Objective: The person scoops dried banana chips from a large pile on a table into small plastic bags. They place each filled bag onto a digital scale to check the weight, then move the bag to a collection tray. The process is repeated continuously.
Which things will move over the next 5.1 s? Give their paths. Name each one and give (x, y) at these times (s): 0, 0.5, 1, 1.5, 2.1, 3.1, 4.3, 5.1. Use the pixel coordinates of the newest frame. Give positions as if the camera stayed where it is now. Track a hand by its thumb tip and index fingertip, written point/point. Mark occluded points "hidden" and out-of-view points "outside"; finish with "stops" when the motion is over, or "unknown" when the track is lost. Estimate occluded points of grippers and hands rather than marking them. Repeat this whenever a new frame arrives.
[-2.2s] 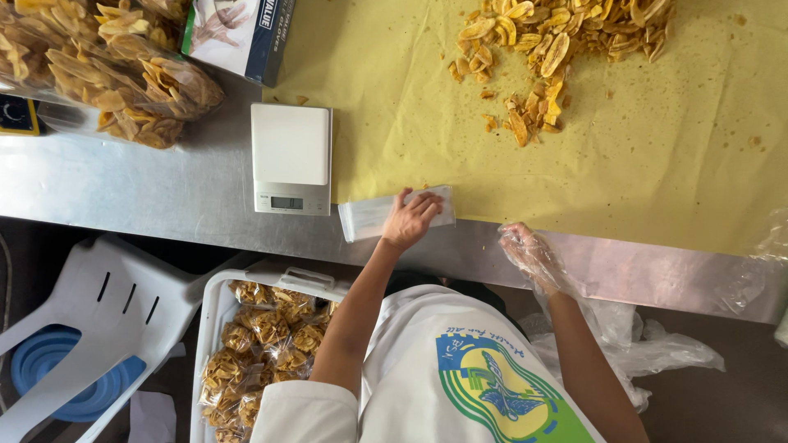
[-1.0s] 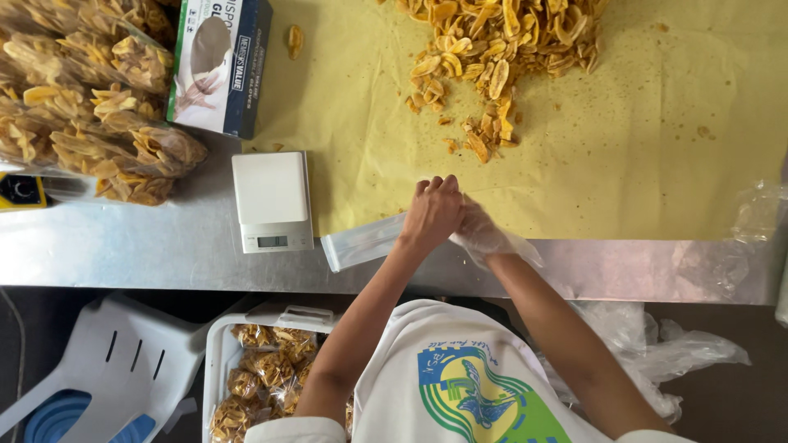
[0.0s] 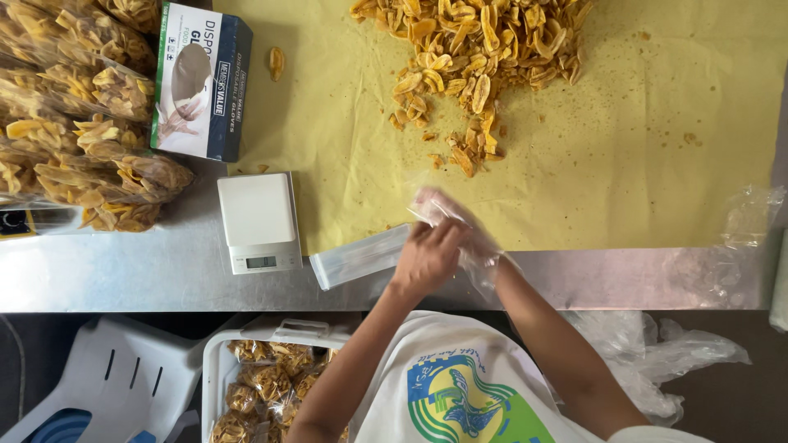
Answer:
small clear plastic bag: (448, 224) (399, 147) (428, 69) (456, 35) (452, 33) (455, 33) (469, 42) (446, 48)
large pile of dried banana chips: (478, 39) (478, 39) (478, 39) outside outside stops
left hand: (451, 247)/(460, 236) (384, 169)/(401, 152) (402, 101)/(400, 51) (449, 63)/(441, 12) (441, 62)/(435, 10) (444, 62)/(440, 8) (462, 67)/(459, 8) (425, 89)/(426, 29)
right hand: (425, 197)/(419, 198) (495, 135)/(460, 151) (615, 15)/(603, 21) outside outside outside (481, 22)/outside (453, 58)/outside

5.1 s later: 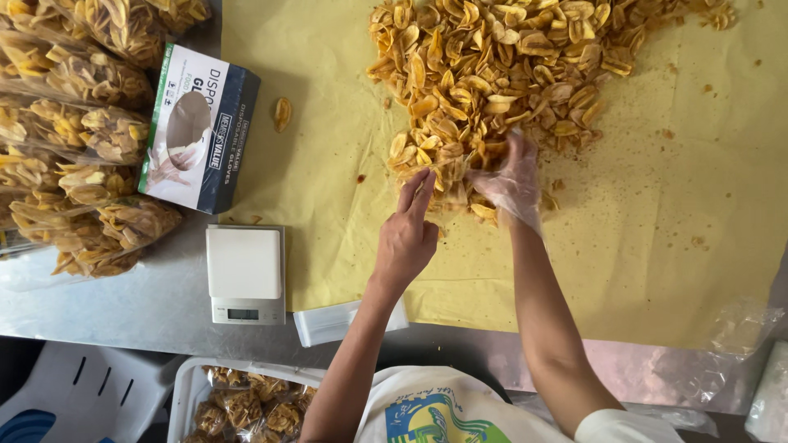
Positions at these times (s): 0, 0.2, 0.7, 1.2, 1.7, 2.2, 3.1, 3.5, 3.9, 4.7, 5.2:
small clear plastic bag: (449, 192) (450, 188) (451, 201) (419, 218) (422, 223) (423, 234) (403, 249) (327, 276) (230, 283) (220, 288) (220, 288)
left hand: (422, 225)/(430, 173) (426, 226)/(431, 175) (431, 226)/(433, 172) (390, 249)/(398, 198) (392, 266)/(403, 218) (396, 274)/(407, 231) (372, 288)/(377, 240) (282, 321)/(289, 278) (194, 338)/(170, 298) (175, 360)/(150, 340) (148, 389)/(126, 370)
right hand: (459, 167)/(508, 117) (476, 161)/(507, 130) (465, 209)/(481, 170) (557, 152)/(579, 140) (438, 191)/(466, 145) (449, 211)/(452, 180) (464, 179)/(465, 159) (397, 204)/(401, 152) (405, 224)/(405, 187) (411, 243)/(406, 211) (384, 250)/(393, 228)

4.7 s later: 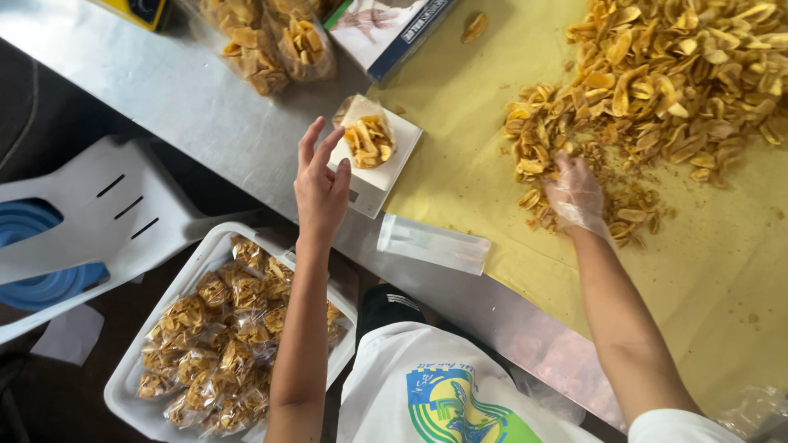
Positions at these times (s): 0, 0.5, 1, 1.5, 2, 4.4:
small clear plastic bag: (367, 137) (367, 137) (367, 137) (367, 137) (367, 137) outside
left hand: (344, 162)/(341, 128) (307, 175)/(302, 146) (301, 190)/(296, 163) (300, 187)/(297, 162) (297, 190)/(294, 164) outside
right hand: (543, 186)/(555, 155) (549, 167)/(559, 155) (381, 147)/(387, 112) (417, 131)/(415, 121) (569, 241)/(577, 245) (606, 182)/(614, 182)

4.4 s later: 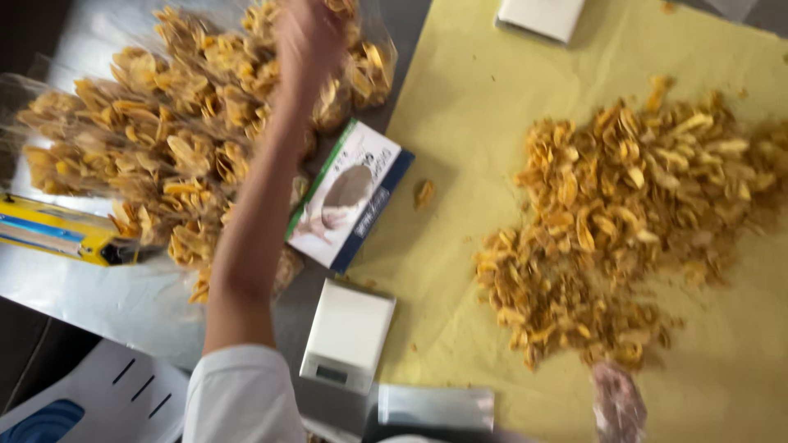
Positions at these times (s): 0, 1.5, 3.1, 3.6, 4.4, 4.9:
small clear plastic bag: hidden outside outside (499, 439) outside outside
right hand: (593, 354)/(602, 348) outside outside outside outside outside

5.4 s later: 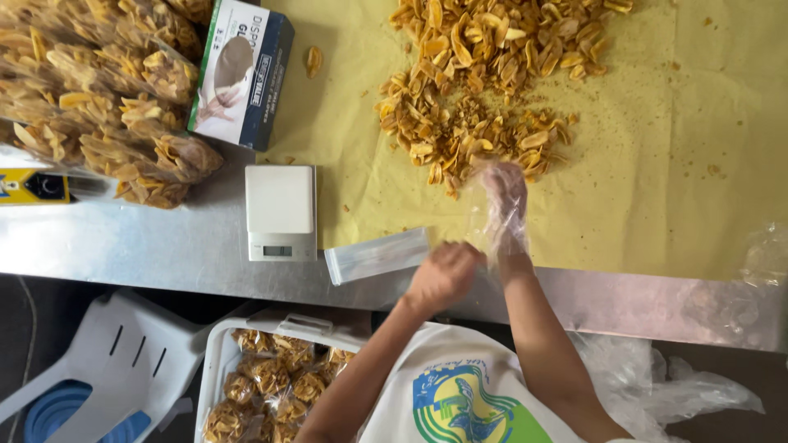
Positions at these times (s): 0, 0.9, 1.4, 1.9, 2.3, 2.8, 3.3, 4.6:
small clear plastic bag: (490, 209) (386, 149) (387, 132) (398, 125) (467, 79) (516, 73) (520, 71) (494, 73)
large pile of dried banana chips: (495, 52) (495, 52) (495, 52) (489, 41) (492, 26) (493, 18) stops
left hand: (475, 264)/(484, 256) (384, 129)/(387, 106) (377, 108)/(375, 79) (395, 95)/(392, 62) (454, 68)/(458, 17) (502, 72)/(506, 23) (502, 69)/(512, 24) (482, 79)/(477, 24)
right hand: (469, 161)/(472, 156) (545, 52)/(559, 53) outside outside outside outside (561, 41)/(565, 13) outside

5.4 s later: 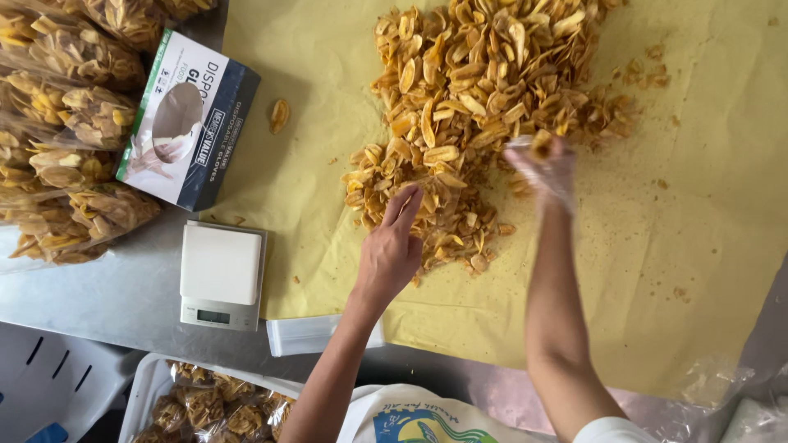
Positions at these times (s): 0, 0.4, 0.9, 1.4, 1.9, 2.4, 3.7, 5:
small clear plastic bag: (441, 215) (447, 215) (461, 229) (438, 258) (305, 309) (175, 344) (140, 336) (170, 178)
left hand: (409, 241)/(418, 191) (415, 240)/(422, 191) (431, 250)/(437, 201) (409, 281)/(426, 232) (298, 329)/(305, 282) (165, 360)/(151, 314) (108, 394)/(92, 370) (97, 133)/(116, 106)
right hand: (501, 155)/(549, 125) (489, 183)/(488, 143) (502, 216)/(524, 189) (527, 209)/(549, 194) (400, 264)/(433, 214) (430, 256)/(443, 237) (187, 305)/(181, 303) (376, 306)/(375, 310)

